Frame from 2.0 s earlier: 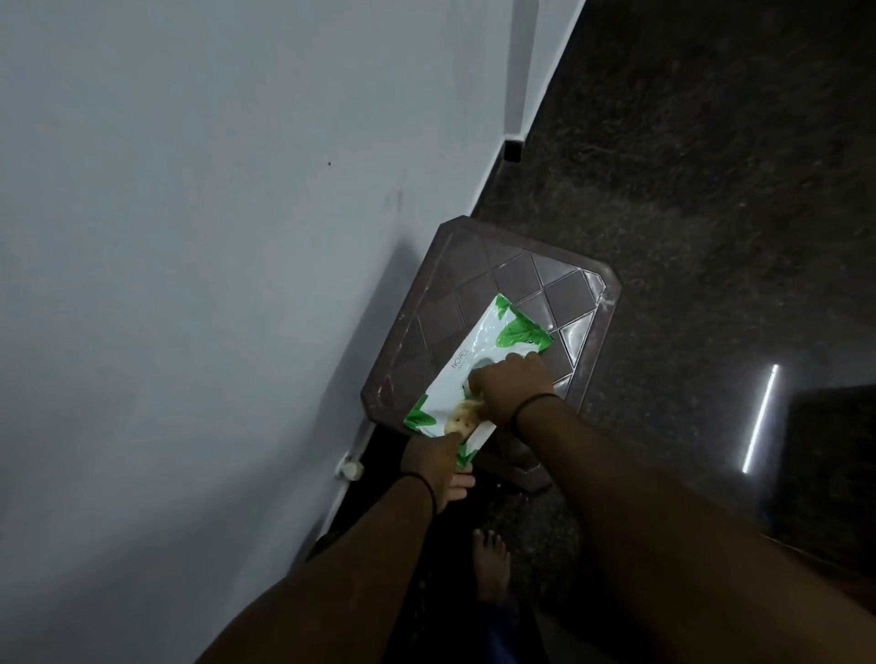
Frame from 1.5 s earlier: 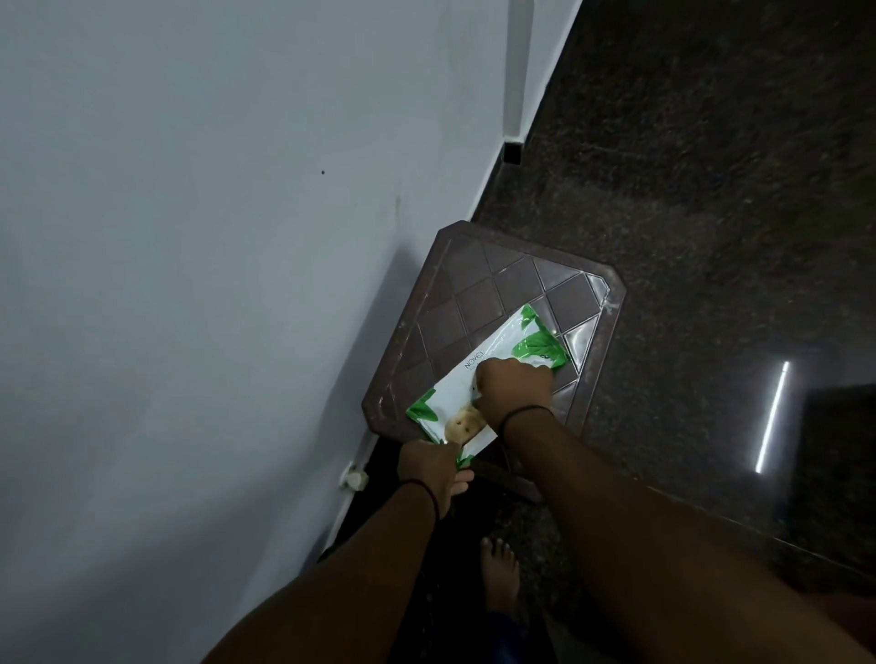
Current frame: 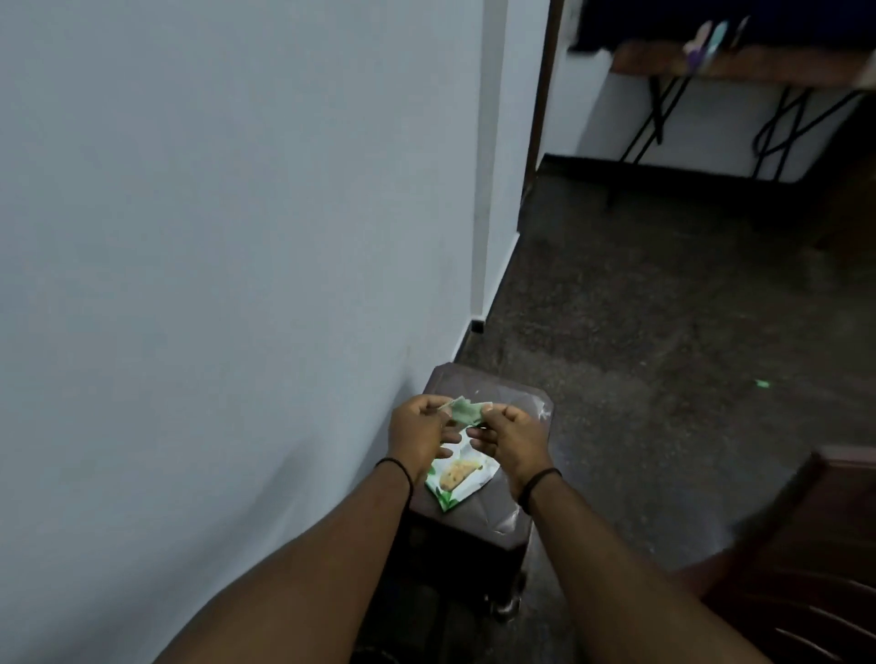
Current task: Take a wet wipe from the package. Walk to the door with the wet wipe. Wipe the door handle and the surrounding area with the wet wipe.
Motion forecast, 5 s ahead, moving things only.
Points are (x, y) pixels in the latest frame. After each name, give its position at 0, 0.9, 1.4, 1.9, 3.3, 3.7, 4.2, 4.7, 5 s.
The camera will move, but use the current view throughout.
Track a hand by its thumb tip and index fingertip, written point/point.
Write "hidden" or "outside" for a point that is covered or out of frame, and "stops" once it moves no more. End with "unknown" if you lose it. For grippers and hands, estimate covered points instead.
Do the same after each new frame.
light green wet wipe: (465, 411) outside hidden hidden hidden hidden hidden hidden hidden
left hand: (445, 411)/(454, 408) outside unknown
right hand: (484, 412)/(477, 415) outside unknown

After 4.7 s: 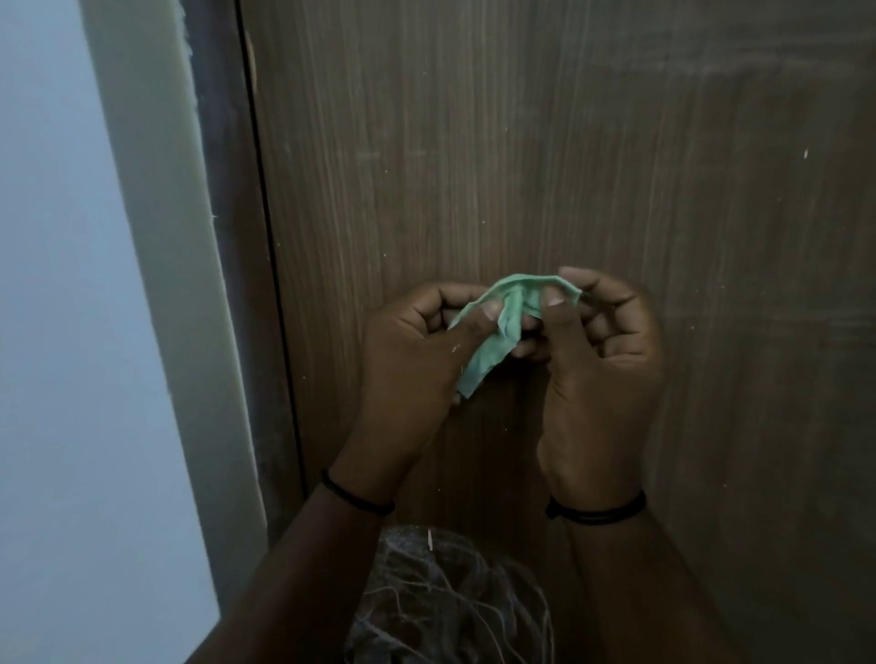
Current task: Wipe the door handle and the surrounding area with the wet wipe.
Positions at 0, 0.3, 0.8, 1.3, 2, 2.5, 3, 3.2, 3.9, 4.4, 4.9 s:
light green wet wipe: (509, 315) (504, 307) (496, 348) (458, 409) (452, 582) outside outside outside outside outside outside
left hand: (490, 304)/(496, 298) (492, 308)/(504, 283) (474, 358)/(484, 326) (441, 412)/(438, 360) (429, 579)/(430, 554) outside outside outside outside outside outside
right hand: (556, 294)/(561, 276) (521, 310)/(530, 279) (521, 348)/(521, 319) (451, 428)/(457, 384) (442, 589)/(442, 556) outside outside outside outside outside outside

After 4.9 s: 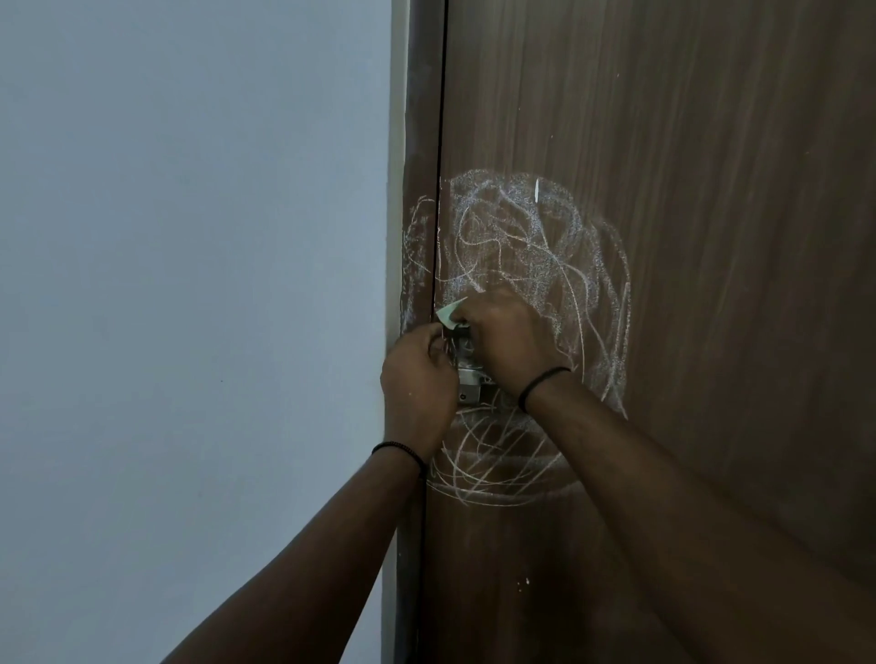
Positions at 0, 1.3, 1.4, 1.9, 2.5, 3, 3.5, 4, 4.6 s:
light green wet wipe: (450, 315) (453, 326) (455, 334) (452, 322) (483, 349) (485, 332) (481, 357) (462, 352) (472, 363)
left hand: (428, 343)/(443, 324) (430, 362)/(452, 346) (430, 364)/(453, 350) (424, 368)/(445, 344) (439, 364)/(451, 341) (439, 364)/(451, 339) (442, 371)/(456, 349) (437, 372)/(450, 350) (434, 375)/(444, 354)
right hand: (478, 325)/(461, 323) (473, 332)/(457, 336) (469, 348)/(453, 351) (466, 331)/(454, 325) (480, 348)/(486, 353) (483, 328)/(488, 333) (479, 356)/(490, 359) (474, 353)/(456, 353) (482, 361)/(463, 361)

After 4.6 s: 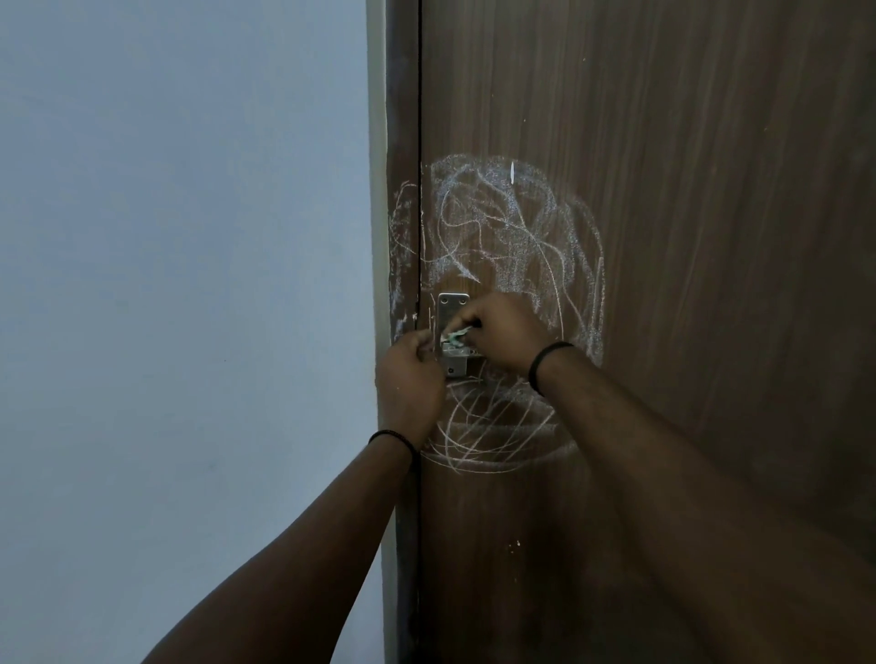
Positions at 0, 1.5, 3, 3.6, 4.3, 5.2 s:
light green wet wipe: (457, 337) hidden (473, 333) (460, 336) (443, 339) (482, 338)
left hand: (421, 349)/(431, 330) (407, 347)/(421, 330) (428, 332)/(432, 311) (425, 340)/(442, 322) (418, 337)/(428, 321) (433, 350)/(437, 327)
right hand: (467, 334)/(449, 335) (426, 327)/(426, 335) (485, 318)/(472, 323) (438, 316)/(424, 321) (451, 331)/(439, 337) (504, 355)/(500, 354)

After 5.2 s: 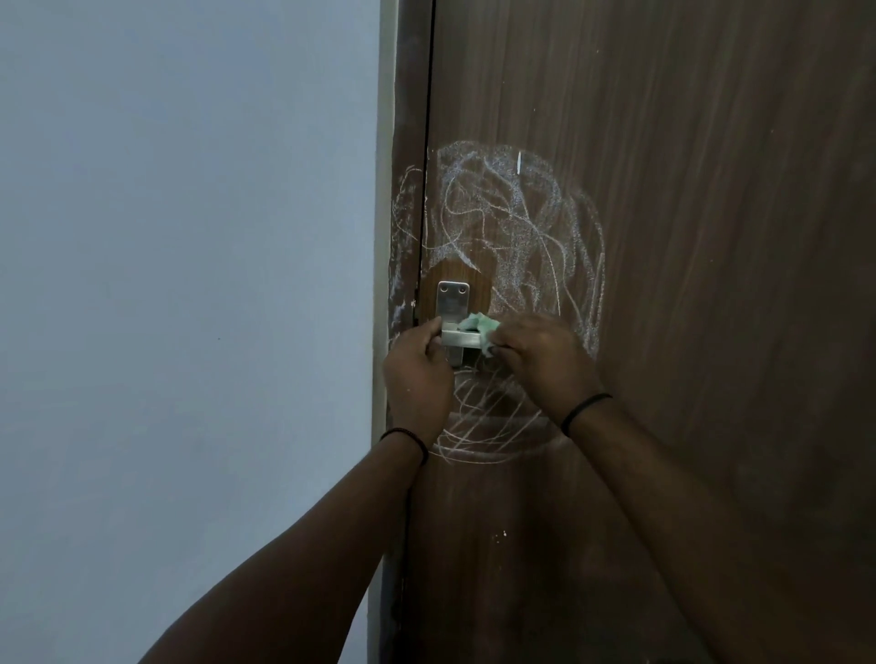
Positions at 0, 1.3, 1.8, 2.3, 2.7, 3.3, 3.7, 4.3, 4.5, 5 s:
light green wet wipe: (480, 329) (495, 349) (509, 358) (459, 346) (446, 324) (445, 335) (440, 328) (448, 356) (446, 357) (454, 363)
left hand: (431, 338)/(435, 316) (430, 337)/(434, 311) (430, 346)/(434, 315) (444, 355)/(453, 351) (403, 326)/(414, 322) (440, 316)/(449, 320) (430, 331)/(432, 322) (433, 365)/(441, 366) (439, 365)/(444, 361) (449, 360)/(455, 360)
right hand: (501, 346)/(497, 345) (502, 335)/(501, 335) (520, 353)/(524, 350) (459, 350)/(464, 350) (463, 321)/(453, 321) (450, 326)/(448, 325) (465, 329)/(465, 332) (474, 326)/(475, 324) (544, 337)/(545, 339) (463, 356)/(462, 362)

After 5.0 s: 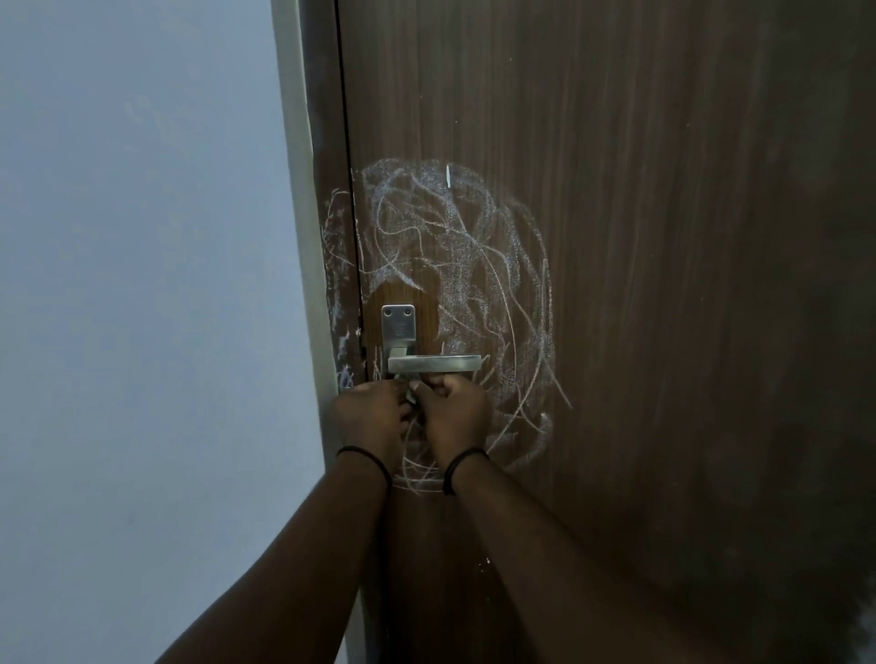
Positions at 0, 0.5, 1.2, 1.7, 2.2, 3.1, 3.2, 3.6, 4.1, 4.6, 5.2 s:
light green wet wipe: (409, 390) (410, 384) (417, 390) (421, 395) (377, 392) (380, 387) (384, 394) (401, 405) (419, 397) (419, 400) (425, 379)
left hand: (403, 388)/(409, 387) (375, 407)/(387, 392) (386, 391)/(407, 383) (383, 402)/(401, 394) (378, 398)/(388, 413) (377, 390)/(384, 388) (377, 400)/(387, 396) (393, 418)/(399, 406) (410, 406)/(417, 401) (405, 432)/(419, 414) (391, 430)/(408, 417)
right hand: (417, 381)/(418, 387) (422, 377)/(422, 385) (439, 373)/(439, 374) (422, 401)/(421, 403) (394, 415)/(378, 414) (443, 433)/(421, 438) (439, 429)/(420, 433) (416, 417)/(412, 410) (434, 398)/(427, 402) (427, 400)/(431, 400) (435, 377)/(441, 369)

